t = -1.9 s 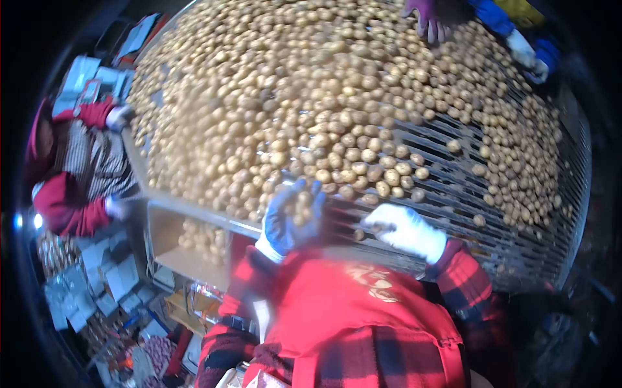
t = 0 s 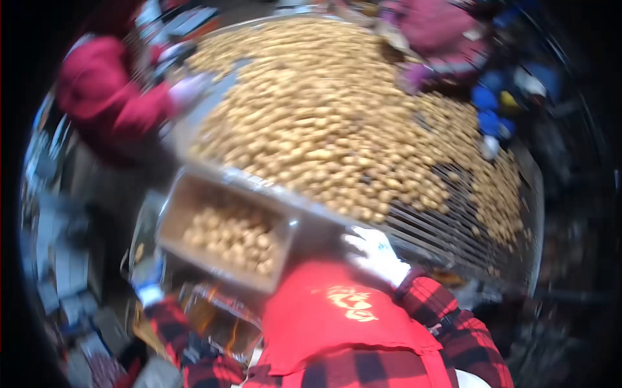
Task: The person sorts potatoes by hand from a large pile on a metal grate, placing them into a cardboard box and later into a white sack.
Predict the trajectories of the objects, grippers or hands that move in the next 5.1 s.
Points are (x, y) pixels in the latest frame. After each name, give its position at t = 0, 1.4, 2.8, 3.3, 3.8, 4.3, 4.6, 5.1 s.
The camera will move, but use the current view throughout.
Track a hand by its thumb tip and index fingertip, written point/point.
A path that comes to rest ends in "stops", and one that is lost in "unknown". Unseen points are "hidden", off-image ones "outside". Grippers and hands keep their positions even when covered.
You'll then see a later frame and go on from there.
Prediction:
left hand: (155, 256)/(147, 255) (364, 194)/(364, 182) (359, 199)/(363, 180) (365, 195)/(366, 182) (375, 203)/(384, 187) (415, 210)/(421, 197) (422, 203)/(421, 195) (436, 194)/(439, 198)
right hand: (359, 251)/(352, 236) (363, 122)/(373, 97) (473, 179)/(484, 174) (425, 203)/(429, 184) (433, 231)/(437, 212) (465, 213)/(470, 199) (462, 193)/(466, 180) (457, 196)/(461, 189)

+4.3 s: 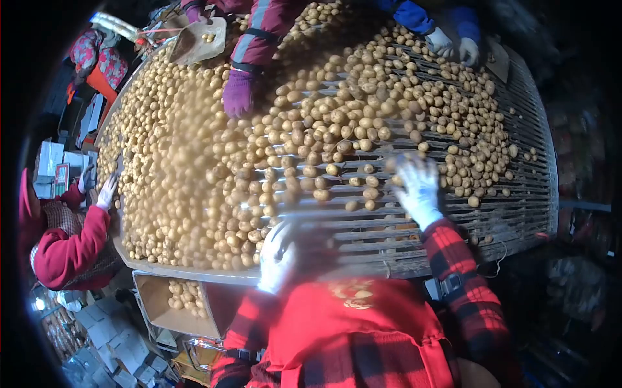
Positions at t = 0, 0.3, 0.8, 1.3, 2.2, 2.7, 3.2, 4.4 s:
handful of small potatoes: hidden hidden hidden (322, 230) hidden hidden (312, 221) hidden
left hand: (286, 243)/(290, 222) (287, 234)/(289, 218) (308, 208)/(326, 202) (324, 208)/(342, 204) (288, 204)/(300, 199) (298, 214)/(314, 207) (309, 202)/(325, 196) (313, 202)/(325, 204)
right hand: (401, 184)/(401, 163) (375, 166)/(372, 145) (355, 186)/(357, 173) (357, 194)/(352, 177) (319, 181)/(304, 163) (347, 129)/(337, 121) (333, 180)/(321, 168) (332, 161)/(321, 144)

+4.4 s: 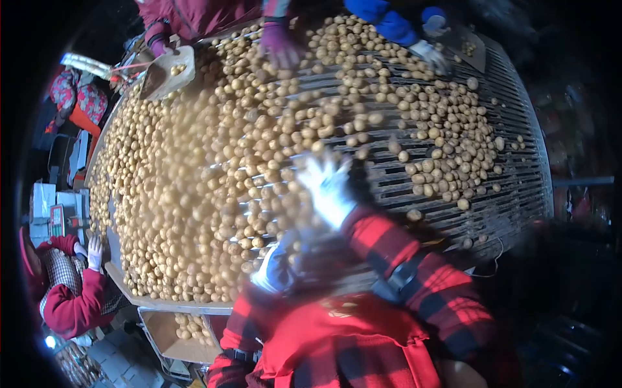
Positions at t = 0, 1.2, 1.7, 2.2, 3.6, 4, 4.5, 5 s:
handful of small potatoes: hidden (316, 256) (337, 249) (348, 250) (390, 240) (381, 243) (356, 262) (334, 266)
left hand: (295, 236)/(307, 236) (306, 237)/(323, 235) (334, 229)/(349, 231) (355, 228)/(368, 228) (399, 231)/(398, 223) (384, 223)/(392, 226) (367, 255)/(371, 236) (327, 246)/(343, 239)
right hand: (313, 186)/(300, 169) (406, 136)/(396, 125) (462, 192)/(463, 170) (469, 180)/(469, 161) (441, 199)/(441, 188) (427, 170)/(428, 161) (389, 200)/(379, 192) (378, 196)/(371, 185)

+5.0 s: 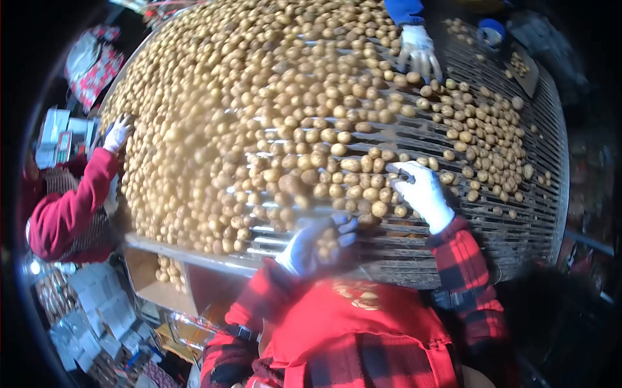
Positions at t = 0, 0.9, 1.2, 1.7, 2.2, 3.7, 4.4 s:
handful of small potatoes: (328, 244) (201, 309) (192, 360) (145, 336) hidden hidden hidden
left hand: (326, 220)/(344, 218) (188, 302)/(190, 295) (187, 360)/(182, 357) (145, 346)/(143, 334) (190, 336)/(185, 331) (333, 212)/(337, 195) (310, 179)/(308, 177)
right hand: (393, 183)/(389, 169) (259, 274)/(247, 266) (218, 302)/(207, 298) (225, 305)/(216, 301) (190, 349)/(179, 350) (391, 215)/(421, 179) (383, 214)/(408, 180)

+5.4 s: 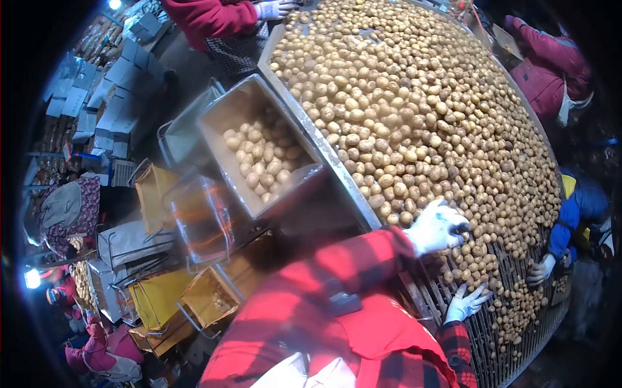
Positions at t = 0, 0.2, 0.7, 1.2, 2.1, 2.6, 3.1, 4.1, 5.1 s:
small potato: (464, 234) (341, 208) hidden hidden hidden hidden hidden hidden hidden
left hand: (454, 238)/(460, 226) (341, 218)/(340, 203) (224, 247)/(216, 237) (374, 168)/(376, 147) (371, 167)/(375, 150) (347, 128)/(347, 112) (345, 128)/(347, 114) (471, 289)/(489, 287) (483, 311)/(491, 307)
right hand: (465, 283)/(487, 283) (467, 282)/(488, 282) (463, 282)/(484, 279) (445, 267)/(484, 260) (432, 110)/(456, 93) (413, 78)/(431, 60) (444, 211)/(470, 185) (487, 309)/(501, 312) (521, 325)/(523, 331)

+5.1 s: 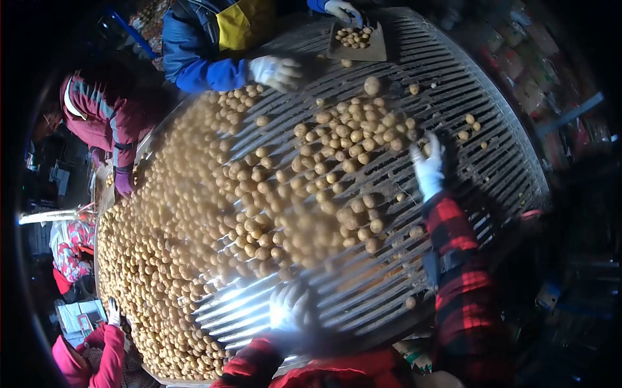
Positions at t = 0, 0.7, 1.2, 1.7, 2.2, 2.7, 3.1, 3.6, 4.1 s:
pair of large potatoes: hidden hidden hidden (358, 194) (241, 343) outside hidden hidden hidden
left hand: (315, 306)/(313, 292) (313, 307)/(310, 290) (310, 307)/(309, 291) (305, 320)/(298, 308) (223, 341)/(234, 331) outside outside/(194, 387) (228, 364)/(218, 356) (229, 367)/(219, 354)
right hand: (406, 146)/(422, 132) (361, 95)/(361, 80) (357, 153)/(352, 144) (359, 203)/(353, 188) (228, 343)/(228, 325) (249, 379)/(236, 375) (257, 386)/(244, 377) (377, 225)/(394, 205) (251, 278)/(236, 256)

